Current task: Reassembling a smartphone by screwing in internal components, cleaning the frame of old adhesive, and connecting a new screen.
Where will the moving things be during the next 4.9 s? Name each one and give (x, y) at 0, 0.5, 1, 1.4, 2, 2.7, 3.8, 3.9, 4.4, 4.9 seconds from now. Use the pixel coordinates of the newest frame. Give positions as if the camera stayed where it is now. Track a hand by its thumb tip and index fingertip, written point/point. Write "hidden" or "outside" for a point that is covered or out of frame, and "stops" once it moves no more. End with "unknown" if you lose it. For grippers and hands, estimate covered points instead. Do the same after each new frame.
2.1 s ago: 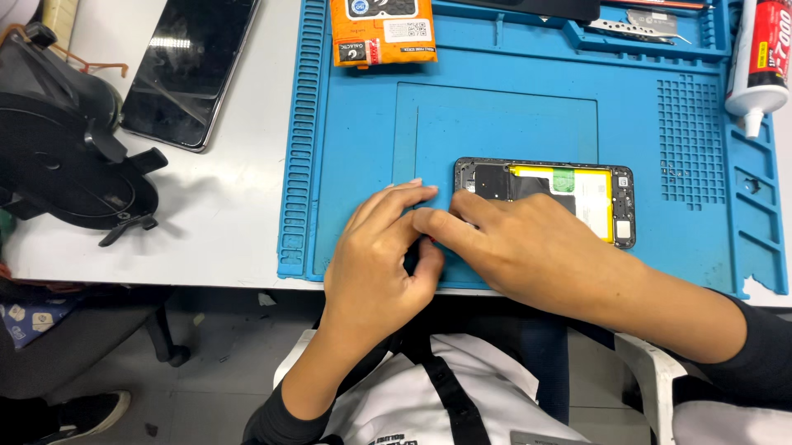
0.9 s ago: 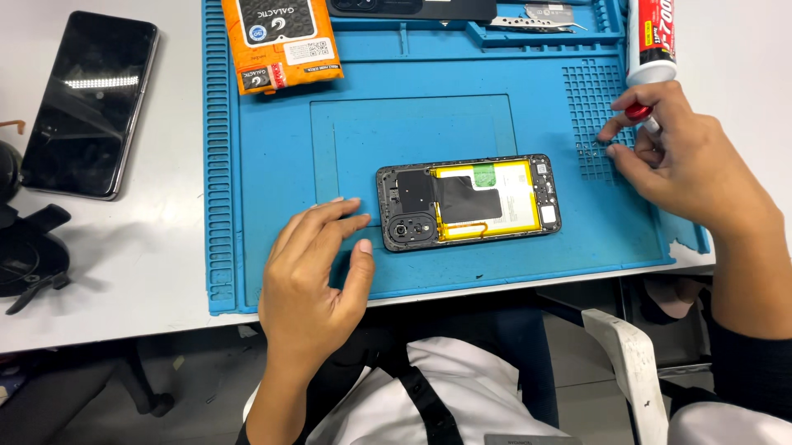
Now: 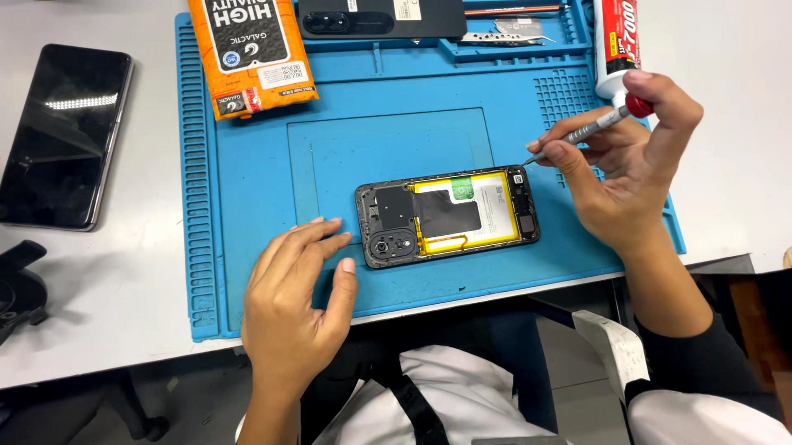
silver precision screwdriver with red cap: (589, 130) (582, 131) (577, 112) (552, 144) (562, 134) (578, 129) (561, 141) (563, 142) (628, 102) (632, 122)
left hand: (344, 259)/(350, 242) (354, 262)/(350, 236) (435, 270)/(390, 169) (430, 271)/(396, 177) (427, 283)/(391, 183) (435, 276)/(370, 161) (423, 278)/(380, 171) stops
right hand: (550, 140)/(621, 99) (535, 140)/(616, 100) (532, 154)/(596, 74) (531, 157)/(572, 92) (531, 169)/(574, 114) (542, 145)/(607, 94) (522, 178)/(576, 107) (536, 172)/(580, 110) (591, 126)/(669, 62) (600, 137)/(670, 64)

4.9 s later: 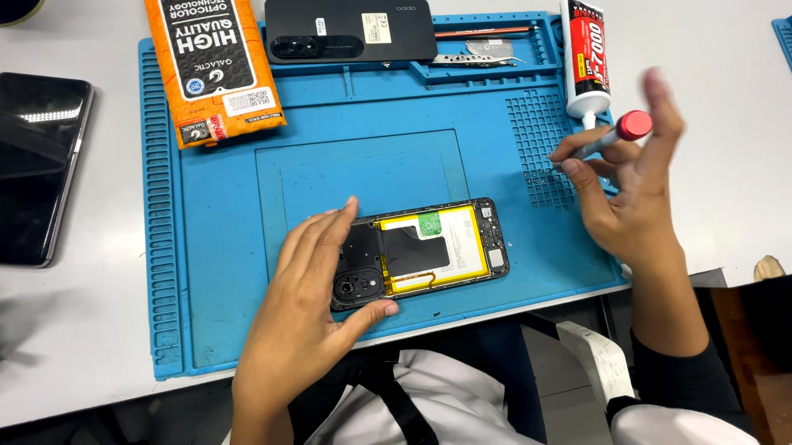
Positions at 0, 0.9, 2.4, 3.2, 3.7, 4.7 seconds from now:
silver precision screwdriver with red cap: (599, 145) (598, 157) (537, 176) (542, 165) (607, 127) (593, 135)
right hand: (571, 158)/(631, 90) (566, 171)/(688, 125) (510, 197)/(565, 146) (519, 192)/(568, 142) (576, 140)/(643, 96) (570, 148)/(580, 134)

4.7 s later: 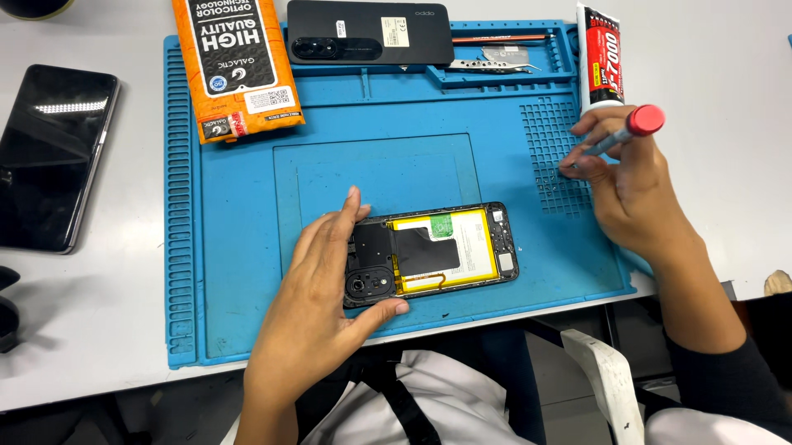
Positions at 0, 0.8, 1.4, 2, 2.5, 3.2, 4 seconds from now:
silver precision screwdriver with red cap: (606, 143) (556, 210) (542, 193) (536, 222) (540, 203) (605, 147) (512, 190)
right hand: (582, 156)/(593, 142) (518, 226)/(587, 186) (512, 224)/(554, 172) (513, 245)/(550, 195) (514, 231)/(552, 185) (568, 167)/(635, 118) (534, 186)/(512, 178)

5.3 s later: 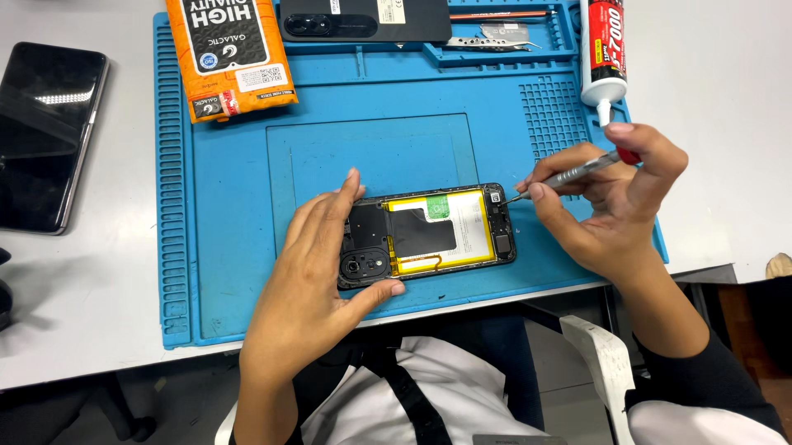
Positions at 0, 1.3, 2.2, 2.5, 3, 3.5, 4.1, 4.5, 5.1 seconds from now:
silver precision screwdriver with red cap: (570, 176) (547, 183) (585, 160) (623, 117) (542, 128) (608, 105) (540, 158) (573, 151) (588, 167)
right hand: (536, 185)/(604, 144) (523, 207)/(564, 160) (549, 183)/(622, 119) (582, 132)/(693, 59) (545, 146)/(541, 115) (578, 130)/(587, 120) (538, 160)/(542, 148) (555, 167)/(557, 152) (548, 184)/(639, 117)

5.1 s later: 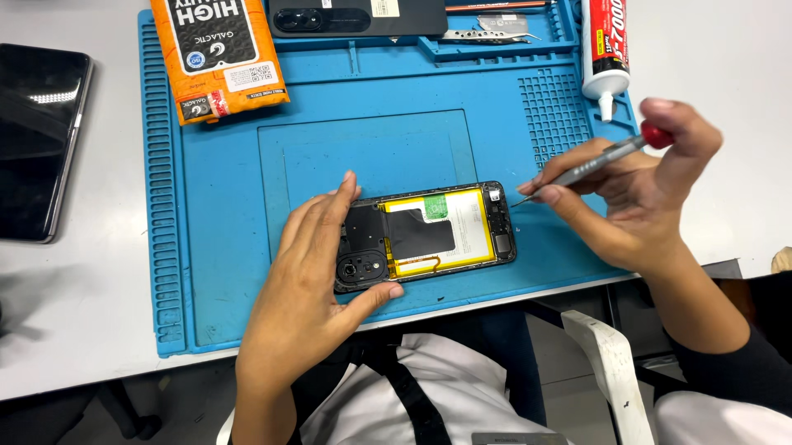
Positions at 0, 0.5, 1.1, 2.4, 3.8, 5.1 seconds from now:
silver precision screwdriver with red cap: (590, 166) (575, 179) (547, 194) (579, 170) (637, 107) (555, 186)
right hand: (549, 182)/(645, 114) (530, 194)/(610, 147) (528, 203)/(570, 158) (549, 191)/(600, 133) (599, 124)/(626, 106) (528, 219)/(571, 168)

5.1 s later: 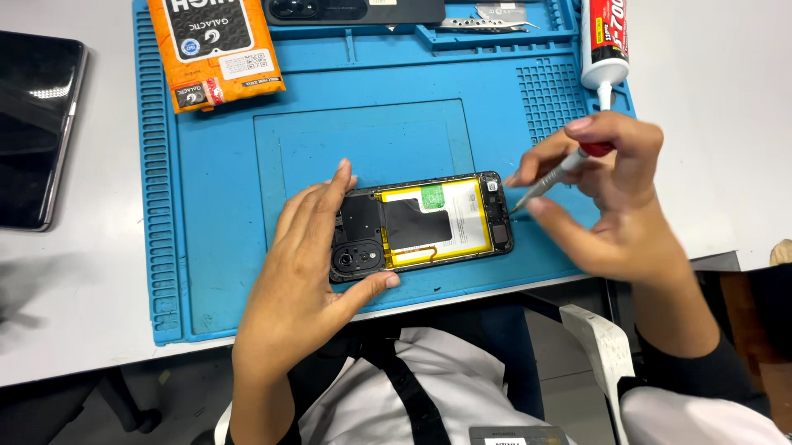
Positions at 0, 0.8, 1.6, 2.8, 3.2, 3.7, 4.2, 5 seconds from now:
silver precision screwdriver with red cap: (556, 176) (557, 188) (574, 193) hidden (495, 206) (570, 124) (621, 112) (550, 177)
right hand: (528, 209)/(571, 156) (524, 211)/(577, 166) (534, 218)/(610, 161) (516, 220)/(497, 210) (507, 223)/(490, 200) (558, 149)/(554, 127) (593, 132)/(583, 113) (539, 173)/(576, 151)

